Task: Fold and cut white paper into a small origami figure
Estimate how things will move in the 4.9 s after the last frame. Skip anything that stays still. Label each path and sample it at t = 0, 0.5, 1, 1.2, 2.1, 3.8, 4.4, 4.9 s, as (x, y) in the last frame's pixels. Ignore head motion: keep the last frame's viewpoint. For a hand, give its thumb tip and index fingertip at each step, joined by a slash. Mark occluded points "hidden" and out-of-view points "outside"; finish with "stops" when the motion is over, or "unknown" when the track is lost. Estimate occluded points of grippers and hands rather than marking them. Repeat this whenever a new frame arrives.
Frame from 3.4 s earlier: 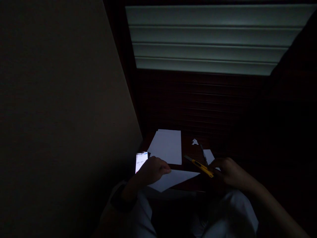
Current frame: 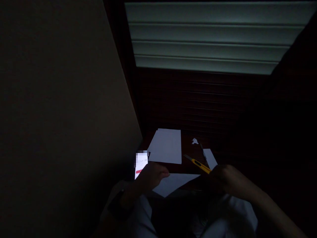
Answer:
folded white paper sheet: (173, 182) (179, 193) (184, 198) (184, 200) (169, 175) (187, 177) (187, 187) (185, 173)
left hand: (170, 174)/(171, 177) (180, 180)/(183, 181) (170, 162)/(179, 164) (175, 161)/(179, 162) (165, 152)/(169, 154) (164, 170)/(165, 173) (181, 181)/(182, 185) (178, 170)/(179, 169)

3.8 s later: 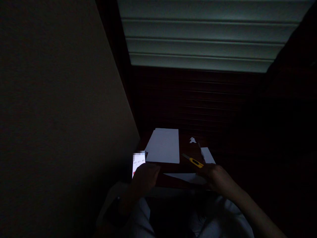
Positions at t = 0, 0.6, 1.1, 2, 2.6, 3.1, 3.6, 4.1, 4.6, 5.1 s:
folded white paper sheet: (184, 177) (184, 187) (182, 173) (181, 176) (183, 179) (185, 186) (178, 177) (184, 173) (186, 176) (184, 179)
left hand: (161, 171)/(162, 173) (178, 181)/(179, 185) (175, 170)/(176, 169) (170, 170)/(170, 171) (170, 173)/(171, 173) (168, 173)/(170, 172) (172, 163)/(173, 163) (184, 172)/(187, 170) (184, 176)/(189, 175) (188, 177)/(190, 175)
right hand: (205, 176)/(197, 176) (200, 174)/(199, 178) (189, 168)/(185, 166) (186, 173)/(184, 171) (188, 175)/(185, 171) (188, 176)/(186, 175) (187, 178)/(182, 173) (191, 175)/(188, 165) (190, 177)/(187, 174) (191, 175)/(189, 174)

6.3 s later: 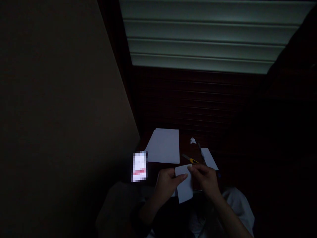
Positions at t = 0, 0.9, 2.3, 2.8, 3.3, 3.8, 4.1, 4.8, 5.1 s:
folded white paper sheet: (183, 184) (181, 187) (181, 185) (181, 184) (182, 179) (182, 177) stops
left hand: (186, 174)/(186, 173) (185, 175)/(185, 173) (183, 172)/(184, 172) (182, 170)/(183, 173) (182, 172)/(183, 174) (181, 170)/(182, 172) (182, 170)/(183, 171) (180, 168)/(182, 170) (180, 168)/(181, 170)
right hand: (191, 167)/(189, 168) (190, 170)/(191, 176) (190, 170)/(190, 177) (189, 170)/(189, 176) (190, 167)/(190, 175) (191, 168)/(191, 177) (191, 167)/(192, 176) (191, 168)/(193, 180) (191, 170)/(197, 182)

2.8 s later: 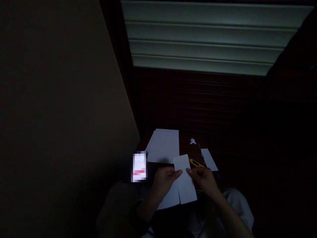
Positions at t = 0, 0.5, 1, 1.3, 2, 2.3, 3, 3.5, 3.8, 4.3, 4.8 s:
folded white paper sheet: (181, 184) (182, 179) (182, 177) (183, 177) (181, 175) (181, 175) (180, 174) (180, 174) (180, 173) (179, 172) (178, 171)
left hand: (182, 171)/(183, 173) (182, 172)/(183, 174) (181, 170)/(182, 172) (182, 170)/(183, 172) (180, 168)/(182, 170) (180, 168)/(181, 170) (179, 167)/(180, 169) (179, 166)/(180, 169) (178, 165)/(179, 168) (177, 165)/(177, 167) (176, 164)/(176, 166)
right hand: (189, 170)/(189, 176) (190, 167)/(190, 176) (191, 168)/(191, 178) (191, 167)/(191, 176) (191, 169)/(193, 180) (191, 170)/(197, 182) (191, 171)/(196, 182) (191, 171)/(195, 183) (191, 171)/(197, 183) (190, 174)/(193, 183) (189, 175)/(194, 183)

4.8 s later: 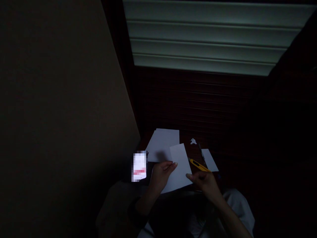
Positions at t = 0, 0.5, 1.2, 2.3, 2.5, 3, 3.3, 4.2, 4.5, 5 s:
folded white paper sheet: (178, 171) (178, 170) (179, 171) (182, 180) (186, 187) (181, 175) (184, 177) (186, 178) (186, 182) (185, 181)
left hand: (176, 164)/(177, 166) (176, 164)/(176, 166) (176, 164)/(176, 165) (181, 175)/(183, 178) (181, 177)/(183, 179) (171, 171)/(175, 172) (181, 175)/(184, 179) (163, 171)/(167, 173) (181, 183)/(184, 176) (178, 177)/(182, 179)
right hand: (189, 175)/(194, 184) (188, 176)/(193, 185) (194, 170)/(193, 180) (187, 176)/(185, 181) (189, 178)/(191, 188) (206, 174)/(202, 177) (192, 177)/(187, 177) (205, 176)/(201, 178) (197, 180)/(194, 183) (197, 181)/(195, 183)

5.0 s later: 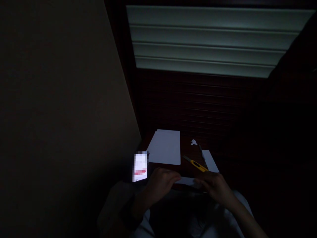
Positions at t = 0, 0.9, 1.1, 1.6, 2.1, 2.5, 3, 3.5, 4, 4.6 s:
folded white paper sheet: (186, 181) (183, 177) (184, 175) (189, 188) (191, 189) (196, 182) (187, 181) (186, 180) (182, 179) (181, 186)
left hand: (179, 177)/(183, 179) (171, 169)/(174, 171) (172, 169)/(176, 170) (182, 175)/(183, 177) (178, 179)/(180, 180) (169, 178)/(170, 180) (175, 169)/(177, 170) (172, 166)/(176, 168) (169, 164)/(172, 166) (169, 165)/(177, 168)
right hand: (198, 181)/(195, 183) (206, 178)/(203, 182) (202, 179)/(199, 165) (192, 176)/(191, 176) (195, 172)/(194, 170) (204, 168)/(202, 167) (196, 171)/(195, 175) (198, 172)/(197, 172) (191, 182)/(194, 169) (192, 176)/(189, 178)

